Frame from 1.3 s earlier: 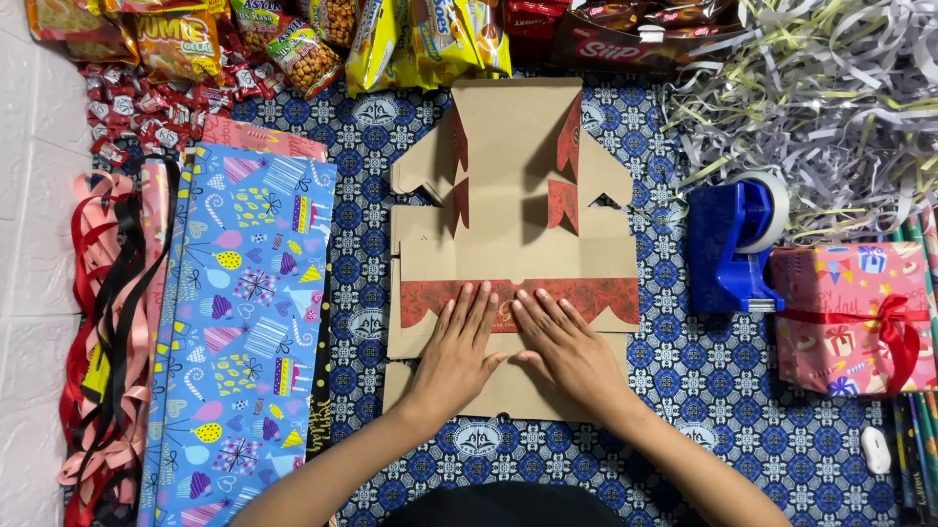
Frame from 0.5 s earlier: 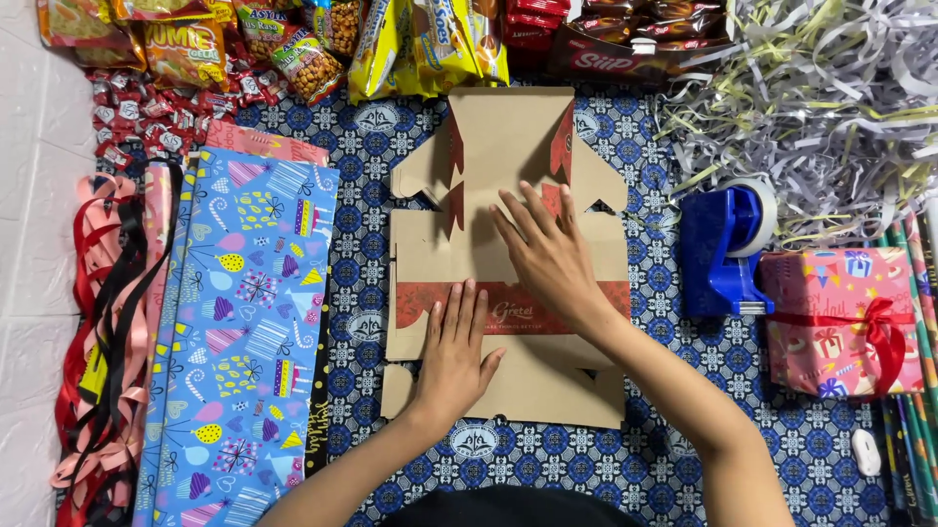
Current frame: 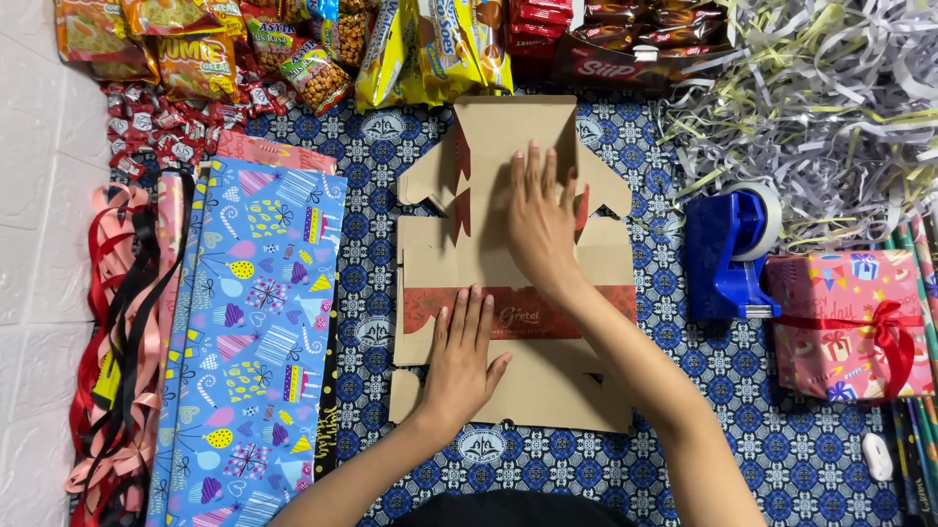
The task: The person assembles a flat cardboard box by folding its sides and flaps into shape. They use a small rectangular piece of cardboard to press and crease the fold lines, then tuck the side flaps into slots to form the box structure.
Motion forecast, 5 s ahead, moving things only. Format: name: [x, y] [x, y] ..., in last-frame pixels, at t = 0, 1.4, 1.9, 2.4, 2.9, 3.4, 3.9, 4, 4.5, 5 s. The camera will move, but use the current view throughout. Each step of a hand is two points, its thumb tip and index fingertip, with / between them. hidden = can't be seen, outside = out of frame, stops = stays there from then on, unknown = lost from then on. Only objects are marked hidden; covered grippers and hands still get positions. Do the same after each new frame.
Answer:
red-printed Gretel cardboard box: [513, 234] [513, 232] [514, 231] [523, 247] [527, 283] [523, 263] [522, 260] [522, 261] [522, 260] [518, 280]
left hand: [511, 353]/[492, 298] [511, 351]/[490, 298] [505, 341]/[492, 298] [510, 362]/[497, 312] [455, 299]/[455, 291] [392, 253]/[418, 298] [437, 266]/[416, 237] [437, 260]/[409, 221] [509, 299]/[505, 245] [520, 360]/[501, 272]
right hand: [528, 210]/[522, 154] [415, 208]/[422, 158] [510, 310]/[508, 243] [552, 338]/[529, 311] [600, 375]/[531, 341] [574, 275]/[554, 253] [554, 265]/[553, 237] [554, 265]/[552, 234] [524, 285]/[520, 240] [510, 343]/[514, 269]

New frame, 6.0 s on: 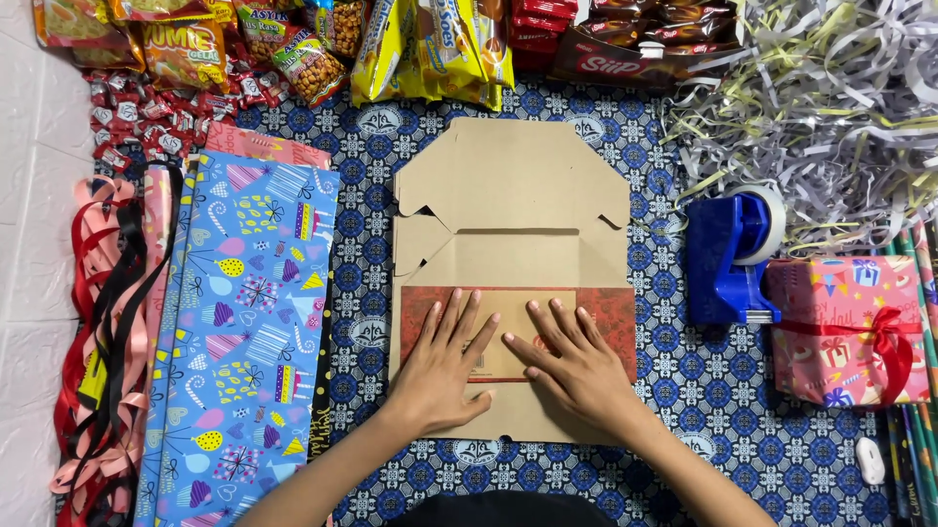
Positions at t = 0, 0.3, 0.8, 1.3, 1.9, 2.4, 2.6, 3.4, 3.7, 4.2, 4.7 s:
left hand: [488, 395]/[500, 317] [506, 346]/[498, 316] [502, 294]/[499, 260] [502, 294]/[509, 243] [501, 294]/[491, 240] stops
right hand: [525, 370]/[506, 339] [534, 306]/[520, 287] [521, 261]/[521, 236] [513, 276]/[516, 239] [544, 273]/[542, 238] [544, 269]/[547, 236] [521, 270]/[523, 234] [516, 274]/[517, 236] [528, 271]/[528, 237] [552, 268]/[554, 237] [517, 271]/[517, 232]

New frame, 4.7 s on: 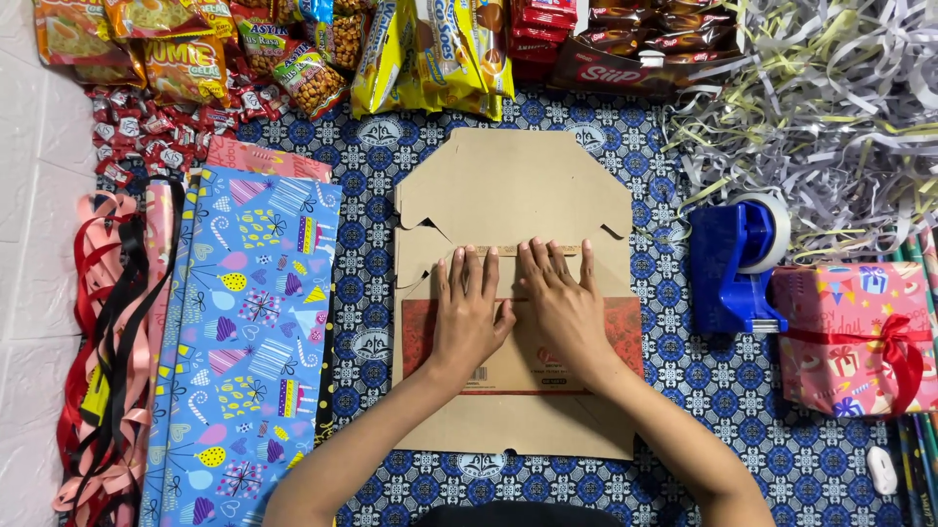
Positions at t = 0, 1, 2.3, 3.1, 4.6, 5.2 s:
right hand: [520, 283]/[519, 243] [508, 286]/[501, 247] [552, 279]/[558, 244] [508, 289]/[507, 251] [563, 277]/[558, 248] [553, 280]/[558, 248]

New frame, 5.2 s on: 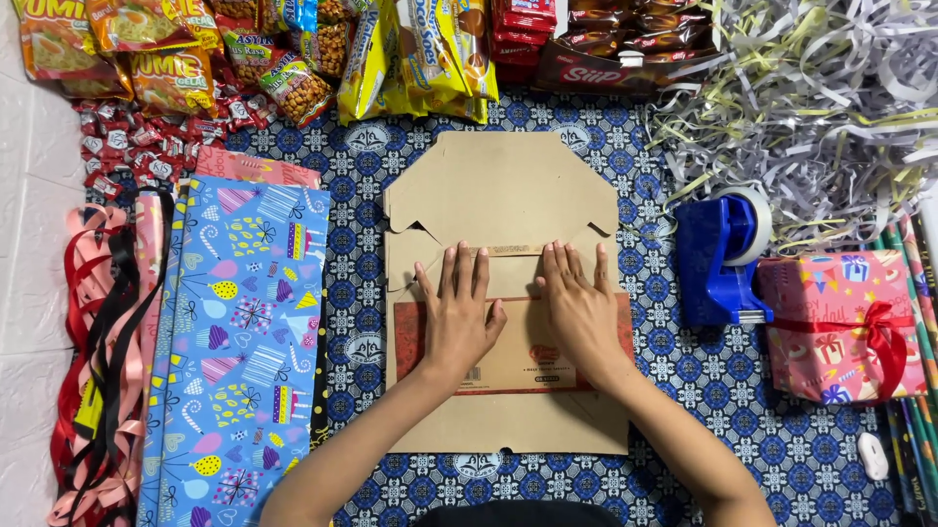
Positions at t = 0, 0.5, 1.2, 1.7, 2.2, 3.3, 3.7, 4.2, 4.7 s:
red-printed Gretel cardboard box: [510, 325] [509, 324] [508, 325] [508, 325] [508, 325] [510, 325] [515, 305] [498, 284] [498, 291]
left hand: [498, 304]/[485, 251] [497, 301]/[484, 252] [498, 301]/[482, 252] [497, 298]/[484, 250] [499, 298]/[486, 251] [498, 297]/[491, 249] [491, 295]/[480, 239] [441, 388]/[465, 357] [497, 316]/[499, 294]
right hand: [541, 279]/[545, 247] [513, 282]/[509, 249] [546, 275]/[544, 241] [525, 279]/[536, 241] [511, 287]/[514, 245] [520, 316]/[522, 292] [537, 332]/[532, 303] [532, 384]/[479, 358] [528, 211]/[521, 200]

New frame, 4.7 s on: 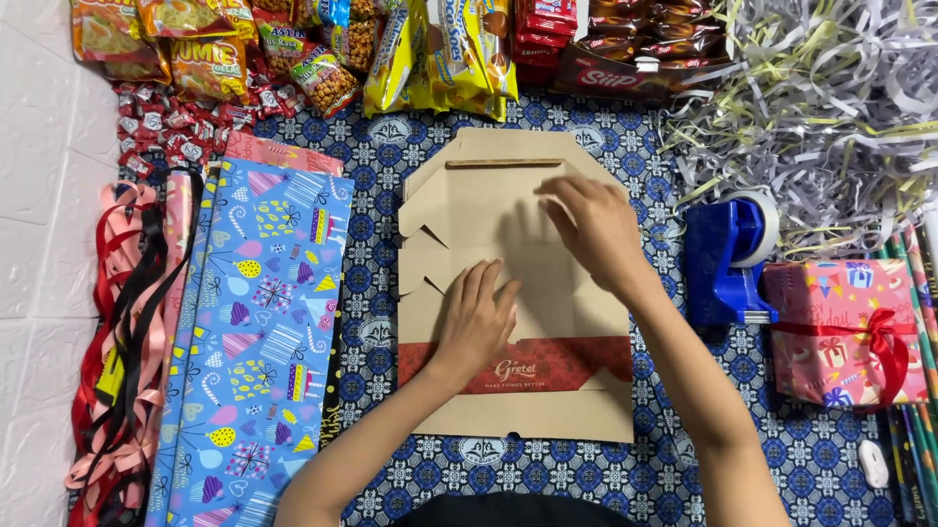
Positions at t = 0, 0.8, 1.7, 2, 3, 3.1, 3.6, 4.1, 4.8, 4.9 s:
red-printed Gretel cardboard box: [511, 281] [511, 298] [514, 318] stops
left hand: [510, 305]/[513, 284] [510, 307]/[513, 284] [519, 327]/[503, 325] [517, 360]/[509, 346] [505, 314]/[495, 283] [503, 315]/[504, 262] [508, 315]/[506, 259] [512, 313]/[507, 258] [507, 317]/[493, 253] [506, 319]/[488, 253]
right hand: [545, 204]/[539, 193] [540, 205]/[534, 198] [549, 327]/[514, 310] [552, 329]/[519, 313] [538, 316]/[515, 302] [530, 292]/[516, 264] [518, 289]/[526, 244] [518, 281]/[523, 245] [503, 277]/[494, 249] [503, 274]/[495, 246]

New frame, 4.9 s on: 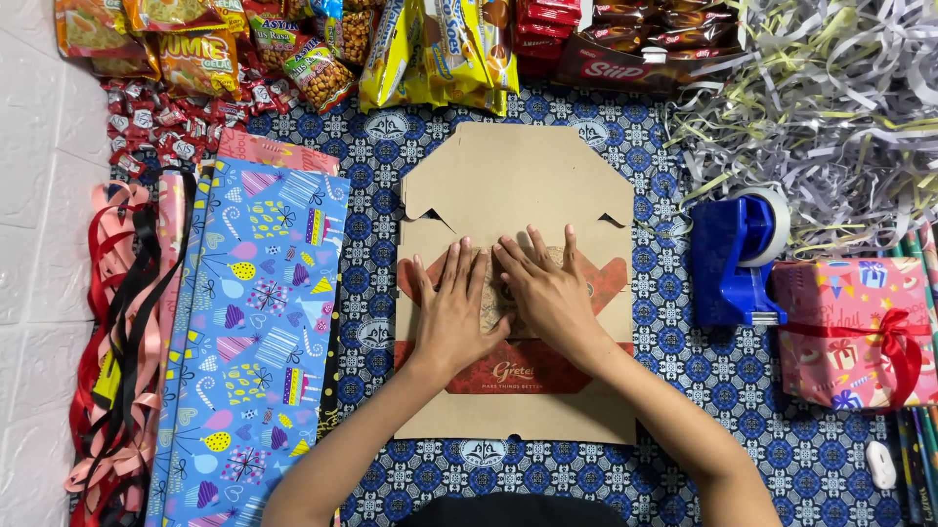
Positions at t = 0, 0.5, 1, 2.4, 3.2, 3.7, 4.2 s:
left hand: [506, 321]/[487, 253] [504, 311]/[485, 248] [514, 304]/[484, 247] [514, 304]/[483, 247] [513, 303]/[482, 246] stops
right hand: [503, 275]/[494, 246] [504, 275]/[492, 247] [526, 273]/[517, 247] [567, 268]/[560, 245] [570, 274]/[563, 251] [523, 330]/[516, 288] [527, 342]/[522, 290]

